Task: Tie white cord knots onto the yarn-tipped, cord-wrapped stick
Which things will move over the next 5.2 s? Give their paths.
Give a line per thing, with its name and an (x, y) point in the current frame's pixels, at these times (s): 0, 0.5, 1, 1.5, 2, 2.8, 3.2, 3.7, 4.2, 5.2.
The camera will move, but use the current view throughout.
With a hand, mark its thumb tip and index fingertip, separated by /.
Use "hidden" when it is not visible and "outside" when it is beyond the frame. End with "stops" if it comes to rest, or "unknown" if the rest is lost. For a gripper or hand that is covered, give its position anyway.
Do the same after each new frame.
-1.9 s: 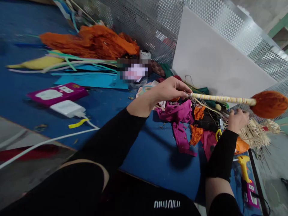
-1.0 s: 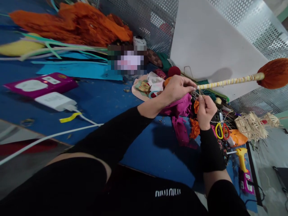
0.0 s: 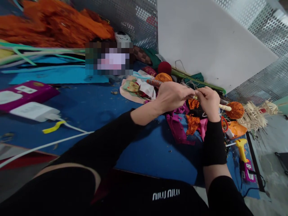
cord-wrapped stick with orange yarn tip: (197, 97) (196, 99) (196, 96) (188, 86) (201, 82) (209, 75) (205, 76) (196, 92) (196, 95) (195, 97)
white cord: (196, 93) (196, 92) (209, 114) (215, 89) (205, 90) (191, 87) (189, 86) (194, 91) stops
left hand: (190, 96)/(193, 95) (189, 95)/(194, 98) (185, 93)/(192, 92) (170, 80)/(177, 78) (173, 82)/(178, 80) (185, 83)/(188, 80) (184, 84)/(187, 83) (187, 92)/(190, 91) (188, 94)/(190, 93) (188, 97)/(191, 95)
right hand: (196, 90)/(194, 95) (195, 92)/(194, 98) (199, 92)/(200, 89) (246, 95)/(242, 100) (232, 91)/(230, 90) (191, 90)/(190, 99) (189, 90)/(188, 97) (197, 87)/(193, 90) (197, 88)/(194, 92) (195, 87)/(195, 93)

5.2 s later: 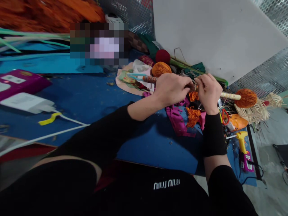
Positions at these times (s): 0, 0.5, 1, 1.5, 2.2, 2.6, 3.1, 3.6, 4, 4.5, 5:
cord-wrapped stick with orange yarn tip: (195, 88) (196, 91) (192, 79) (200, 77) (213, 61) (208, 68) (196, 83) (195, 88) (196, 91) (191, 77) (212, 75)
white cord: (194, 83) (196, 82) (213, 82) (205, 79) (191, 74) (189, 77) (191, 81) (195, 84) (205, 107) (217, 83) (213, 87)
left hand: (188, 88)/(191, 87) (195, 90)/(197, 91) (177, 74)/(183, 73) (174, 73)/(180, 71) (184, 71)/(189, 68) (184, 75)/(188, 73) (187, 82)/(189, 81) (189, 86)/(192, 83) (191, 89)/(196, 89) (178, 74)/(182, 73) (179, 74)/(184, 73)
right hand: (196, 77)/(196, 84) (195, 81)/(196, 88) (236, 88)/(237, 92) unknown

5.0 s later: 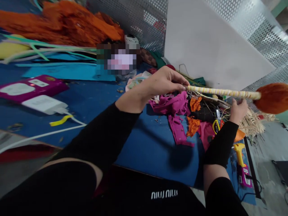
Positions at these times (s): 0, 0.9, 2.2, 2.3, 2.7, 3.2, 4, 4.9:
cord-wrapped stick with orange yarn tip: (212, 91) (213, 79) (198, 100) (197, 100) (197, 102) (195, 86) (206, 90) (213, 80)
white cord: (212, 99) (193, 90) (197, 97) (198, 97) (198, 96) (206, 90) (213, 100) (194, 90)
left hand: (184, 88)/(188, 87) (189, 85)/(193, 83) (191, 99)/(193, 94) (192, 99)/(194, 95) (194, 101)/(198, 102) (184, 85)/(189, 85) (180, 86)/(187, 83) (189, 87)/(192, 85)
right hand: (232, 97)/(239, 95) (194, 93)/(193, 102) (197, 92)/(198, 98) (198, 93)/(198, 99) (196, 95)/(196, 101) (222, 94)/(221, 96) (234, 100)/(236, 98) (194, 93)/(192, 100)

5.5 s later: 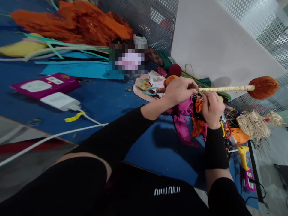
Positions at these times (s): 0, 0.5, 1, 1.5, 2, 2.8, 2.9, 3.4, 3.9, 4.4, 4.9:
cord-wrapped stick with orange yarn tip: (214, 89) (202, 98) (202, 100) (203, 103) (204, 93) (221, 93) (219, 88) (216, 87) (217, 84) (217, 83) (202, 95)
white cord: (200, 94) (201, 96) (201, 96) (202, 98) (220, 97) (217, 104) (217, 105) (199, 97) (200, 90) (201, 91) (201, 93)
left hand: (195, 91)/(197, 90) (195, 97)/(197, 96) (195, 99)/(197, 97) (200, 102)/(203, 101) (194, 91)/(197, 90) (193, 90)/(199, 89) (194, 89)/(200, 87) (197, 89)/(203, 87) (197, 88)/(200, 86) (196, 89)/(199, 87) (197, 95)/(199, 94)
right hand: (204, 95)/(200, 95) (204, 93)/(200, 94) (203, 94)/(201, 97) (204, 96)/(202, 98) (237, 101)/(238, 104) unknown

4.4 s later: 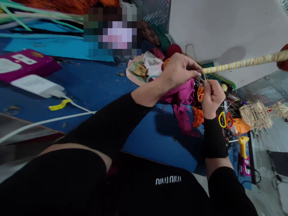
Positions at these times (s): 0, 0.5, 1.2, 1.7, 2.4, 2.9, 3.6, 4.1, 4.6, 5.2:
cord-wrapped stick with orange yarn tip: (224, 67) (205, 82) (208, 89) (208, 92) (207, 66) (202, 64) (228, 63) (229, 69) (227, 64) (223, 77)
white cord: (205, 77) (204, 80) (207, 101) (209, 102) (216, 84) (228, 77) (201, 95) (205, 77) (205, 78) (204, 82)
left hand: (199, 75)/(203, 73) (200, 82)/(202, 81) (202, 89)/(204, 86) (205, 90)/(205, 89) (191, 66)/(195, 63) (185, 61)/(190, 58) (196, 66)/(201, 63) (201, 76)/(207, 74) (198, 75)/(204, 73) (197, 79)/(203, 78)
right hand: (207, 80)/(202, 89) (207, 78)/(203, 80) (207, 80)/(206, 84) (211, 79)/(207, 79) (247, 77)/(232, 82) (260, 89)/(258, 95) (259, 96)/(261, 95) (203, 77)/(201, 88) (206, 82)/(201, 89) (206, 84)/(200, 88)

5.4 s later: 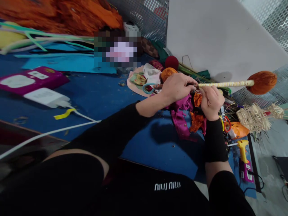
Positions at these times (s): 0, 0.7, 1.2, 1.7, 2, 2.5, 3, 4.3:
cord-wrapped stick with orange yarn tip: (212, 85) (201, 92) (201, 94) (203, 97) (202, 98) (197, 85) (217, 83) (202, 88)
white cord: (198, 89) (200, 90) (201, 89) (202, 91) (200, 91) (218, 89) (211, 103) (199, 89)
left hand: (192, 87)/(198, 86) (193, 91)/(196, 91) (193, 92)/(197, 92) (198, 95)/(200, 93) (198, 96)/(201, 97) (189, 81)/(190, 79) (191, 82)/(194, 81) (192, 88)/(198, 87)
right hand: (202, 88)/(198, 91) (203, 87)/(198, 90) (203, 85)/(201, 91) (204, 90)/(201, 95) (200, 91)/(200, 98) (246, 96)/(248, 100) (240, 89)/(240, 95) (202, 84)/(200, 86)

